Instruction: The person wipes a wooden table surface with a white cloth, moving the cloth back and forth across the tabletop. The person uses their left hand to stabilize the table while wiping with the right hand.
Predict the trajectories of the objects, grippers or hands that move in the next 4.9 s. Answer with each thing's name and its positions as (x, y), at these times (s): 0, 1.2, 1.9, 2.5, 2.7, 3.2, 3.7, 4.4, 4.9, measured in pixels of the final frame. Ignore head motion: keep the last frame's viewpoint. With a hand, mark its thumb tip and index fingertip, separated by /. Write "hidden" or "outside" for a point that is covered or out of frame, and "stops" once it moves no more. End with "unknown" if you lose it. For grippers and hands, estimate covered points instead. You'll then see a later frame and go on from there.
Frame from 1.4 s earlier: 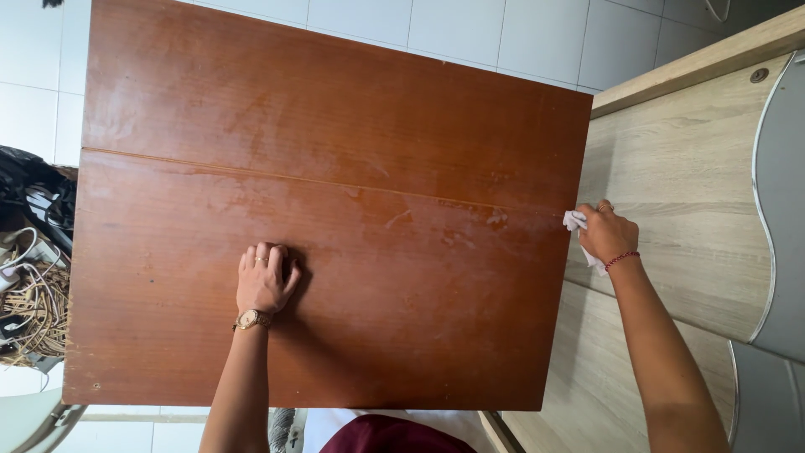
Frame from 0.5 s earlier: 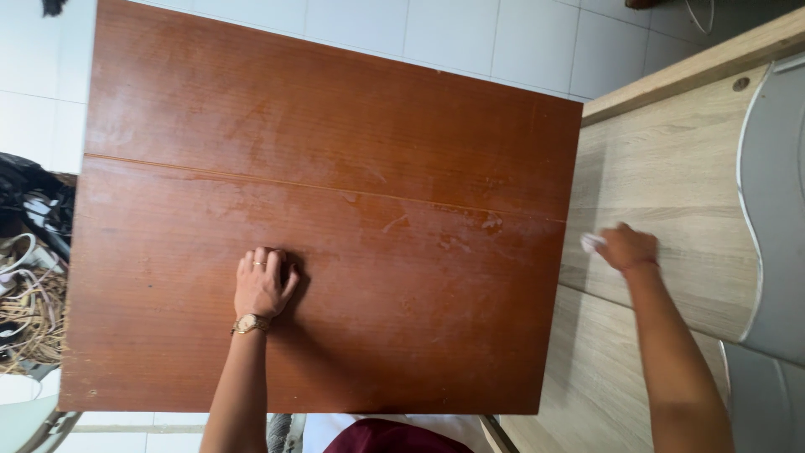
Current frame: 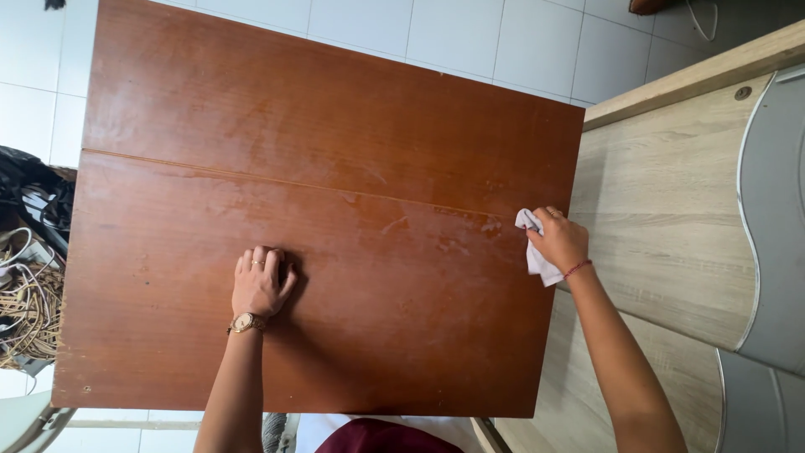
white cloth: (536, 247) (434, 233) (339, 258) (459, 273) (392, 353) (467, 278) (277, 404) (526, 386) (489, 332)
left hand: (291, 267)/(279, 260) (292, 268)/(279, 261) (286, 274)/(282, 257) (283, 272)/(282, 260) (280, 271)/(281, 260) (283, 273)/(281, 260) (281, 273)/(285, 259) (387, 363)/(400, 345) (405, 362)/(412, 342)
right hand: (528, 234)/(533, 218) (416, 244)/(442, 218) (332, 270)/(353, 259) (455, 271)/(473, 274) (384, 356)/(395, 365) (465, 275)/(486, 272) (240, 423)/(230, 428) (523, 389)/(540, 384) (489, 331)/(501, 331)

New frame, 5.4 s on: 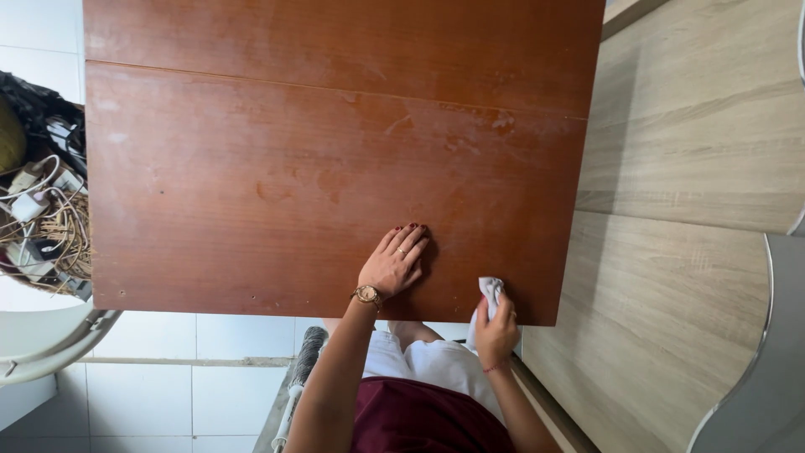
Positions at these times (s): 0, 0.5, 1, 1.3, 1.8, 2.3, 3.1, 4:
white cloth: (488, 299) (553, 157) (517, 269) (565, 189) (503, 268) (466, 261) (470, 285) (525, 271)
right hand: (485, 298)/(497, 295) (555, 148)/(570, 140) (515, 265)/(530, 261) (564, 182)/(579, 180) (499, 263)/(515, 258) (462, 266)/(475, 262) (468, 287)/(481, 281) (525, 265)/(538, 262)

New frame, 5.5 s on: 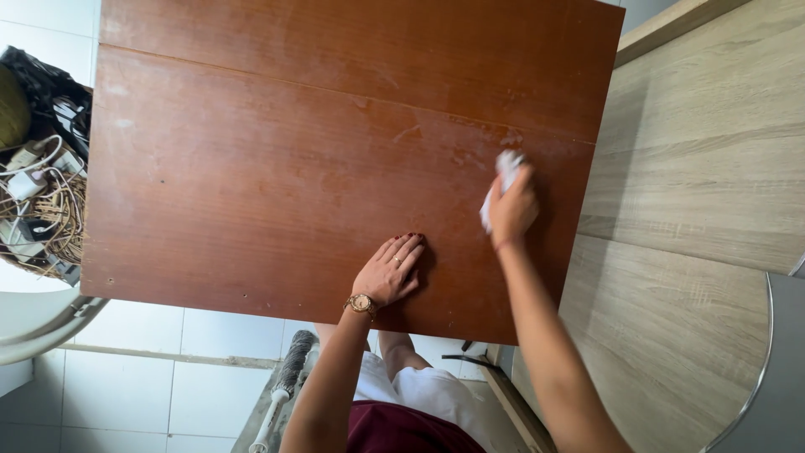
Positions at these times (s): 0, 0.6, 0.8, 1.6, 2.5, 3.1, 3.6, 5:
white cloth: (503, 180) (467, 184) (453, 232) (494, 256) (520, 288) (564, 193) (434, 253) (339, 275)
left hand: (419, 272)/(423, 247) (418, 273)/(421, 243) (419, 273)/(422, 245) (417, 272)/(421, 247) (417, 272)/(421, 247) (416, 272)/(420, 247) (399, 263)/(410, 236) (321, 234)/(335, 209)
right hand: (501, 177)/(520, 173) (468, 179)/(478, 173) (448, 236)/(465, 226) (489, 261)/(510, 251) (518, 288)/(533, 283) (569, 186)/(583, 185) (434, 248)/(446, 247) (334, 284)/(347, 272)

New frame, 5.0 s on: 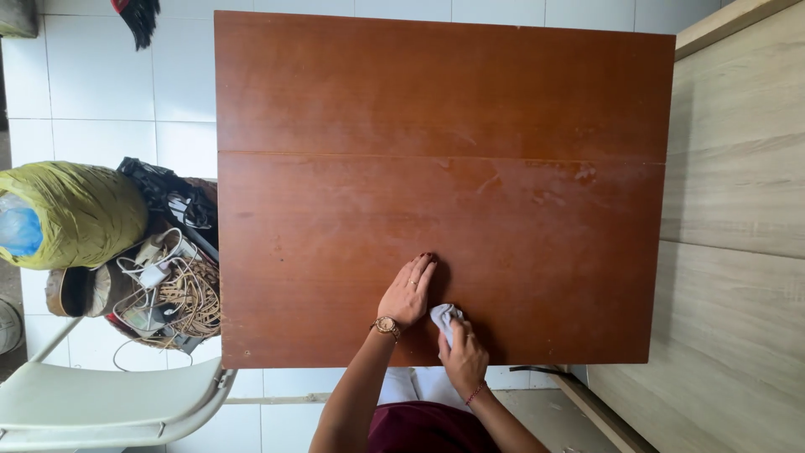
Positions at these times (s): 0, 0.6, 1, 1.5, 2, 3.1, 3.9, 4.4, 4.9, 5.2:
white cloth: (444, 321) (488, 233) (553, 295) (434, 314) (459, 295) (449, 355) (568, 367) (453, 355) (434, 297) (402, 293)
left hand: (424, 286)/(434, 262) (421, 288)/(435, 264) (421, 289)/(434, 264) (422, 288)/(435, 269) (374, 313)/(384, 297) (371, 323)/(366, 326) (413, 351)/(411, 332) (403, 348)/(403, 330) outside outside
right hand: (441, 330)/(451, 318) (487, 234)/(504, 222) (555, 294)/(571, 290) (427, 324)/(439, 308) (453, 299)/(476, 290) (434, 368)/(426, 368) (565, 373)/(549, 367) (445, 365)/(436, 364) (427, 308)/(414, 297) (404, 308)/(388, 304)

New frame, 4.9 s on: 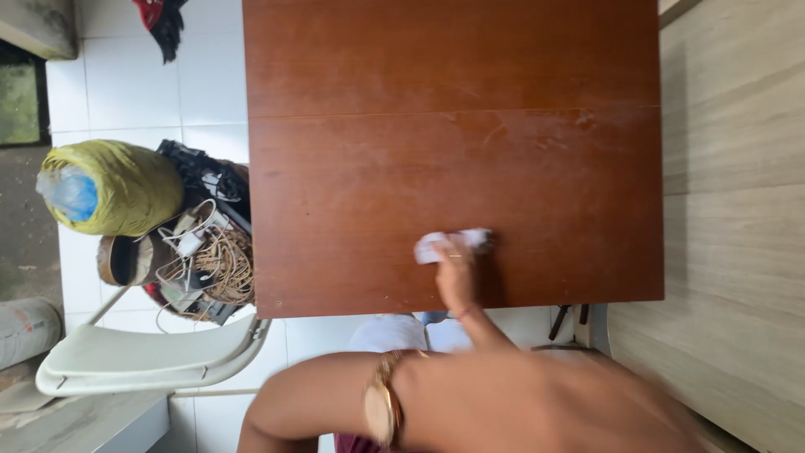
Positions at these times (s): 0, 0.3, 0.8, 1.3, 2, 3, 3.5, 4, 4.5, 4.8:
white cloth: (450, 244) (421, 241) (427, 210) (533, 194) (599, 194) (436, 255) (502, 152) (447, 133) (438, 235) (470, 133)
left hand: (574, 359)/(562, 369) (485, 265)/(490, 289) (485, 172)/(497, 187) (378, 211)/(379, 210) (396, 227)/(388, 229) stops
right hand: (444, 257)/(432, 244) (423, 256)/(408, 251) (428, 206)/(415, 182) (531, 203)/(519, 192) (600, 206)/(594, 189) (436, 260)/(446, 241) (503, 153)/(520, 139) (449, 131)/(461, 119) (438, 236)/(446, 224) (472, 127)/(485, 119)

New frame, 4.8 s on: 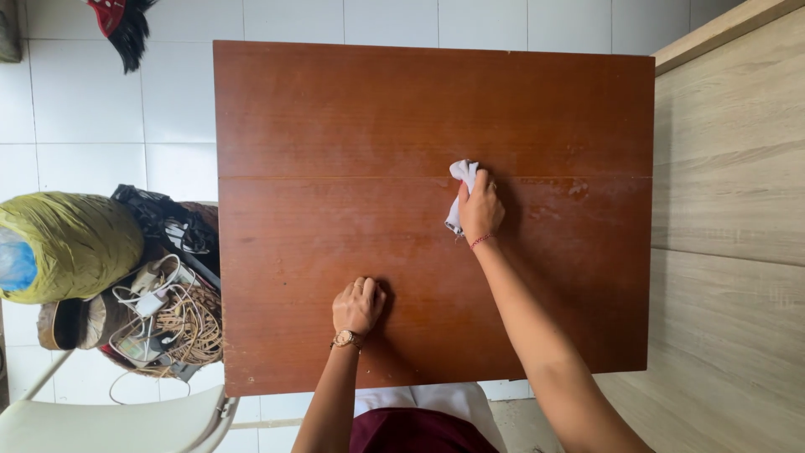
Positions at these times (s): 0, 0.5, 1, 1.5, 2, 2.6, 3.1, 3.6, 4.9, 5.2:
white cloth: (462, 189) (468, 259) (472, 325) (531, 185) (555, 256) (557, 322) (570, 263) (613, 181) (496, 233) (461, 223)
right hand: (464, 183)/(478, 175) (469, 258)/(485, 246) (471, 328)/(483, 316) (532, 181)/(547, 176) (557, 253)/(577, 246) (556, 320)/(573, 317) (571, 262)/(592, 252) (616, 171)/(634, 169) (502, 228)/(516, 214) (462, 223)/(481, 198)

